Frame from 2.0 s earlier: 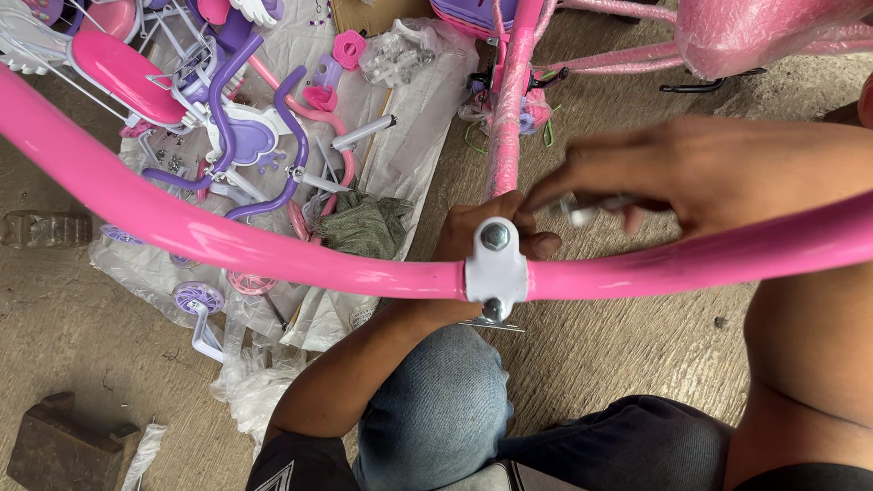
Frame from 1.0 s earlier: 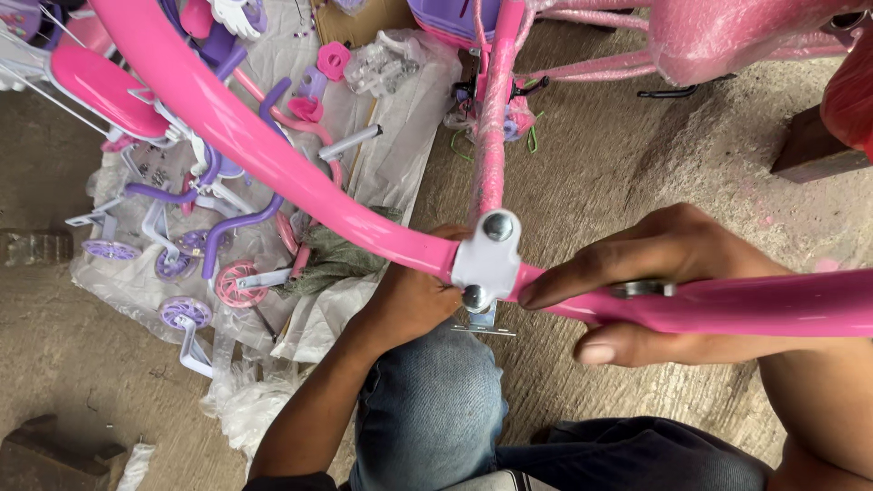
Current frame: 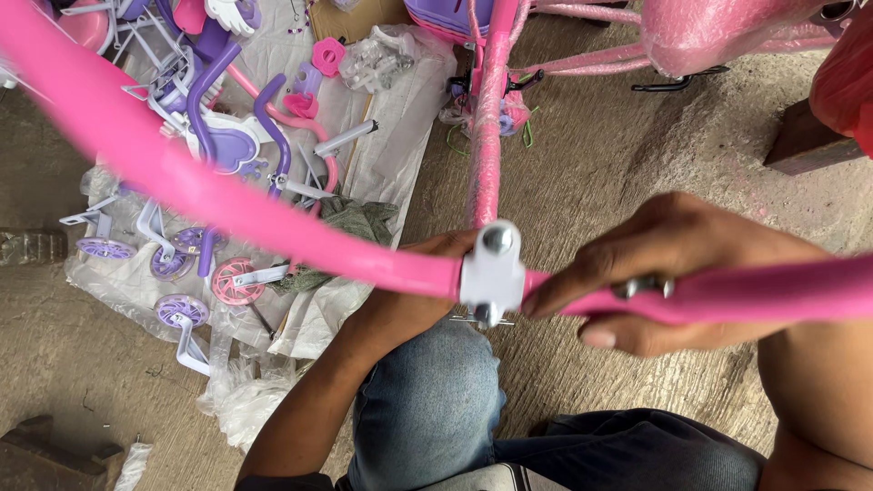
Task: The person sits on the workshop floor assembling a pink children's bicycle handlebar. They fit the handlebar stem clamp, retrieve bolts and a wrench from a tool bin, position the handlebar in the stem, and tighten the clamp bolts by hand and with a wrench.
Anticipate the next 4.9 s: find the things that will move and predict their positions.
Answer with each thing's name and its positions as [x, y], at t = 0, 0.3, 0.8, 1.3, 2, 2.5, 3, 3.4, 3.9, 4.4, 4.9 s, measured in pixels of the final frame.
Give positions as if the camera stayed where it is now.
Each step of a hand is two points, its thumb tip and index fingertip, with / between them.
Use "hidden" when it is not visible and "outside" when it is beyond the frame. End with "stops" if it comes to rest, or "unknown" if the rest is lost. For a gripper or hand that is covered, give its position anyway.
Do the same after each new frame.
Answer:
pink handlebar with white stem and clamp: [491, 278] [498, 269] [509, 243] [511, 272] [539, 242] [534, 277] [555, 246] [596, 190] [602, 207] [619, 217] [619, 209]
metal wrench: [644, 286] [644, 279] [654, 239] [646, 299] [675, 245] [658, 191] [680, 145] [751, 115] [747, 128] [774, 152] [772, 147]
left hand: [481, 280]/[489, 237] [481, 279]/[489, 242] [484, 277]/[483, 251] [480, 277]/[490, 237] [536, 272]/[550, 251] [554, 278]/[546, 261] [557, 275]/[561, 255] [601, 242]/[608, 216] [602, 249]/[610, 226] [605, 250]/[607, 238] [612, 253]/[615, 232]
right hand: [592, 341]/[553, 320] [589, 335]/[560, 307] [604, 318]/[568, 288] [602, 361]/[556, 332] [608, 303]/[580, 284] [593, 256]/[559, 208] [577, 231]/[548, 189] [631, 172]/[610, 134] [644, 196]/[625, 159] [669, 205]/[643, 178] [672, 209]/[640, 150]

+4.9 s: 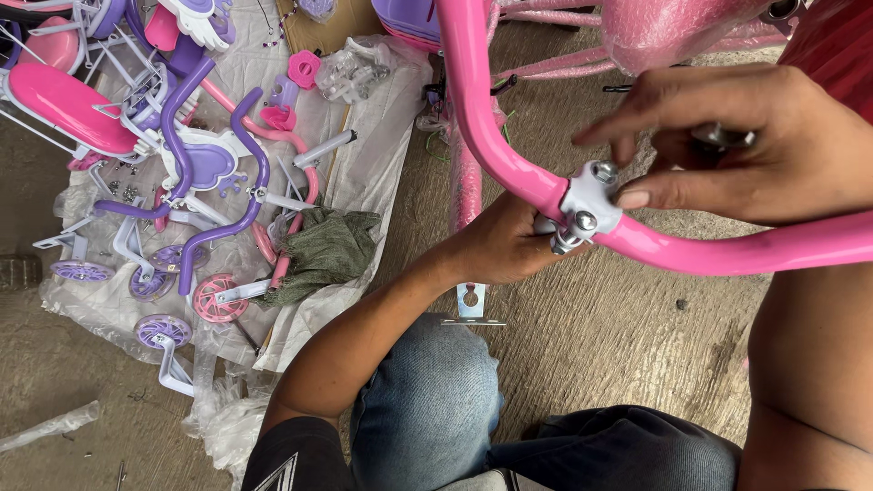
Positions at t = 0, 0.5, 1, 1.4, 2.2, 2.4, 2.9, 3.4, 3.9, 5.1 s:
pink handlebar with white stem and clamp: [591, 206] [589, 197] [591, 188] [591, 186] [578, 158] [576, 133] [710, 54] [704, 51] [674, 72] [745, 215]
metal wrench: [723, 138] [701, 122] [702, 116] [700, 121] [669, 128] [667, 129] hidden hidden hidden hidden
left hand: [586, 248]/[588, 228] [588, 245]/[591, 219] [591, 239]/[595, 203] [593, 241]/[597, 213] [583, 217]/[567, 233] [574, 201]/[553, 229] [544, 223]/[542, 185] [510, 201]/[488, 158] [526, 217]/[504, 178] [520, 252]/[505, 200]
right hand: [636, 202]/[602, 146] [619, 183]/[596, 151] [622, 170]/[600, 150] [612, 168]/[599, 146] [614, 153]/[570, 125] [628, 188]/[564, 100] [629, 94]/outside [663, 69]/outside [613, 92]/outside [773, 140]/[768, 114]

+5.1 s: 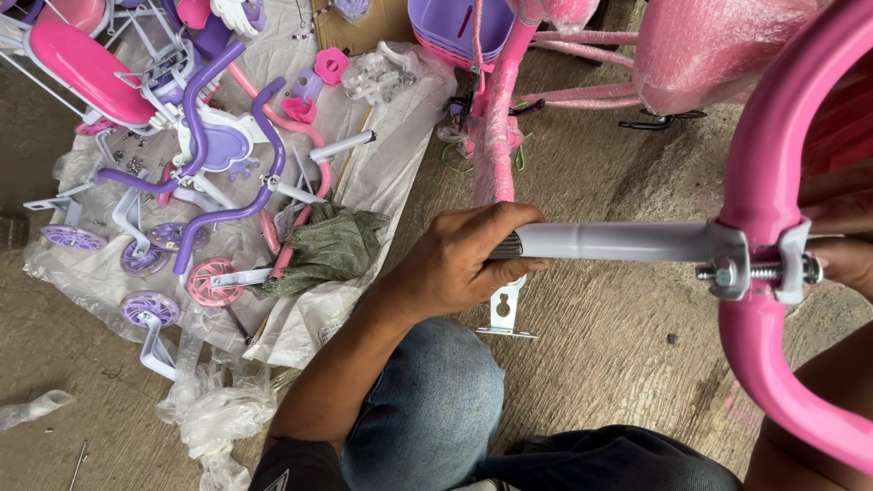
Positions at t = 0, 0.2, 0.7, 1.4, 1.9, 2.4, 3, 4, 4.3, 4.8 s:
pink handlebar with white stem and clamp: [758, 262] [755, 241] [805, 246] [803, 255] [733, 201] [719, 211] [801, 297] [784, 267] [757, 252] [756, 254]
left hand: [547, 271]/[539, 219] [546, 271]/[540, 226] [546, 306]/[559, 235] [544, 314]/[552, 243] [606, 266]/[615, 223] [571, 281]/[606, 225] [571, 362]/[617, 296] [575, 346]/[613, 294] [573, 339]/[609, 285] [563, 335]/[595, 277]
right hand: [783, 194]/[778, 169] [789, 198]/[783, 174] [805, 201]/[797, 184] [808, 204]/[795, 178] [771, 187]/[718, 150] [760, 211]/[717, 196] [809, 292]/[803, 254] [783, 266]/[747, 244] [756, 254]/[722, 217] [763, 252]/[708, 227]

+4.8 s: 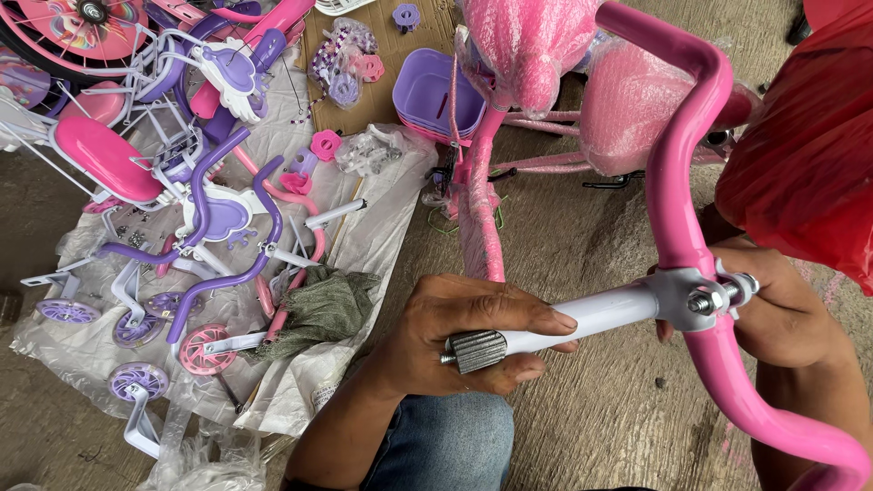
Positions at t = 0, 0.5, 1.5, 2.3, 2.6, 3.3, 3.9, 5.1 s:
pink handlebar with white stem and clamp: [694, 296] [688, 281] [669, 259] [666, 258] [664, 259] [665, 256] [650, 257] [684, 224]
metal wrench: hidden hidden hidden [721, 255] [724, 253] [659, 276] [606, 295] [589, 275]
left hand: [537, 376]/[555, 321] [541, 359]/[564, 309] [536, 327]/[555, 283] [535, 325]/[551, 284] [538, 327]/[552, 284] [538, 323]/[555, 281] [511, 326]/[523, 274] [518, 279]/[519, 243]
right hand: [710, 295]/[662, 275] [702, 287]/[661, 265] [680, 271]/[660, 253] [680, 277]/[675, 260] [680, 275]/[677, 256] [696, 256]/[669, 220] [682, 210]/[619, 211] [636, 254]/[628, 201]

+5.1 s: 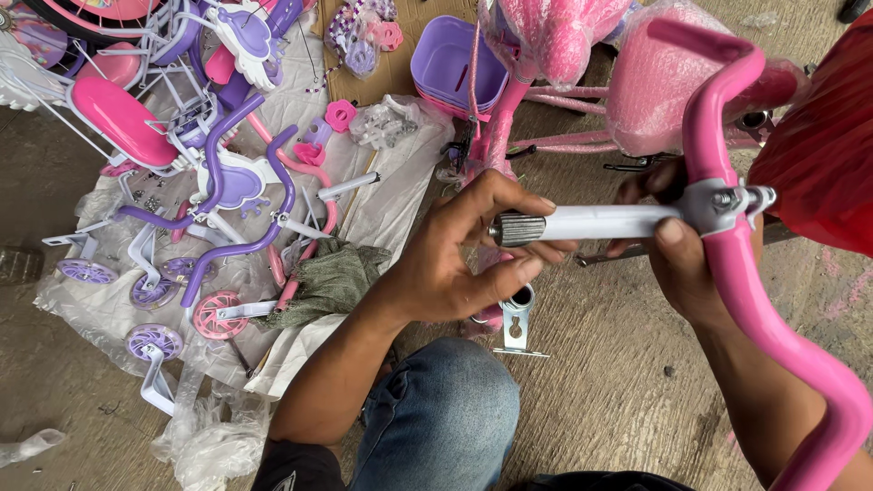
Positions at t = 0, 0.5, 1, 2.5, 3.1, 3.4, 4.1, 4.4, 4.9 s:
pink handlebar with white stem and clamp: [719, 205] [724, 195] [732, 211] [627, 270] [625, 293] [626, 296] [623, 323] [632, 377] [644, 337]
left hand: [536, 255]/[540, 218] [543, 252]/[539, 202] [570, 298]/[571, 257] [514, 329]/[548, 302] [535, 339]/[548, 283] [535, 334]/[546, 300] [528, 336]/[536, 297] [525, 329]/[531, 296] [533, 327]/[544, 285]
right hand: [663, 235]/[657, 180] [661, 203]/[675, 165] [666, 232]/[664, 194] [587, 277]/[595, 247] [577, 295]/[589, 268] [578, 297]/[592, 269] [579, 321]/[579, 295] [579, 344]/[586, 330] [635, 332]/[596, 292]

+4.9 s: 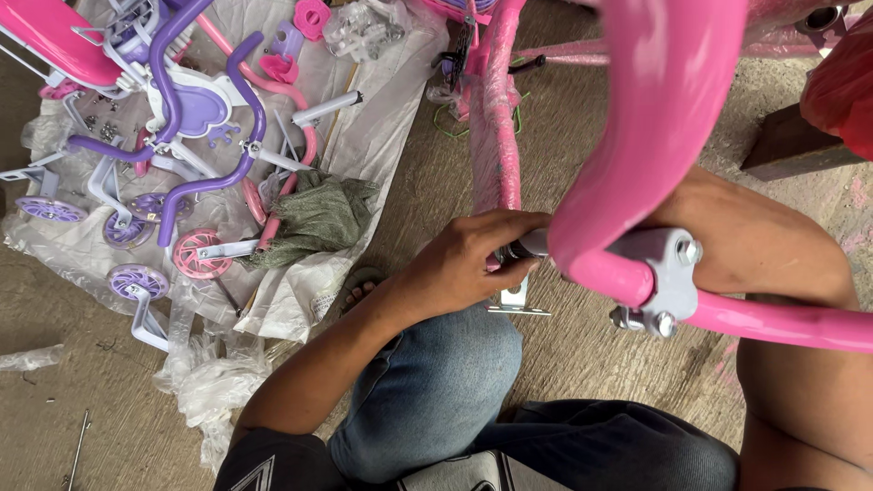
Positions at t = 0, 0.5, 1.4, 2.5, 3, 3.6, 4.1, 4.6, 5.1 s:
pink handlebar with white stem and clamp: [662, 280] [666, 291] [811, 239] outside [865, 302] [814, 277] [817, 299] [771, 342] [779, 328]
left hand: [537, 269]/[552, 222] [539, 267]/[551, 221] [603, 249]/[601, 212] [647, 265]/[633, 202] [646, 265]/[617, 227] [638, 282]/[617, 248] [615, 282]/[609, 248] [605, 279]/[606, 248] [600, 268]/[605, 237]
right hand: [650, 273]/[609, 228] [598, 289]/[556, 233] [684, 253]/[658, 209] [739, 275]/[710, 217] [700, 277]/[689, 222] [699, 288]/[681, 246] [666, 282]/[648, 239] [671, 300]/[659, 270] [664, 302]/[648, 260]

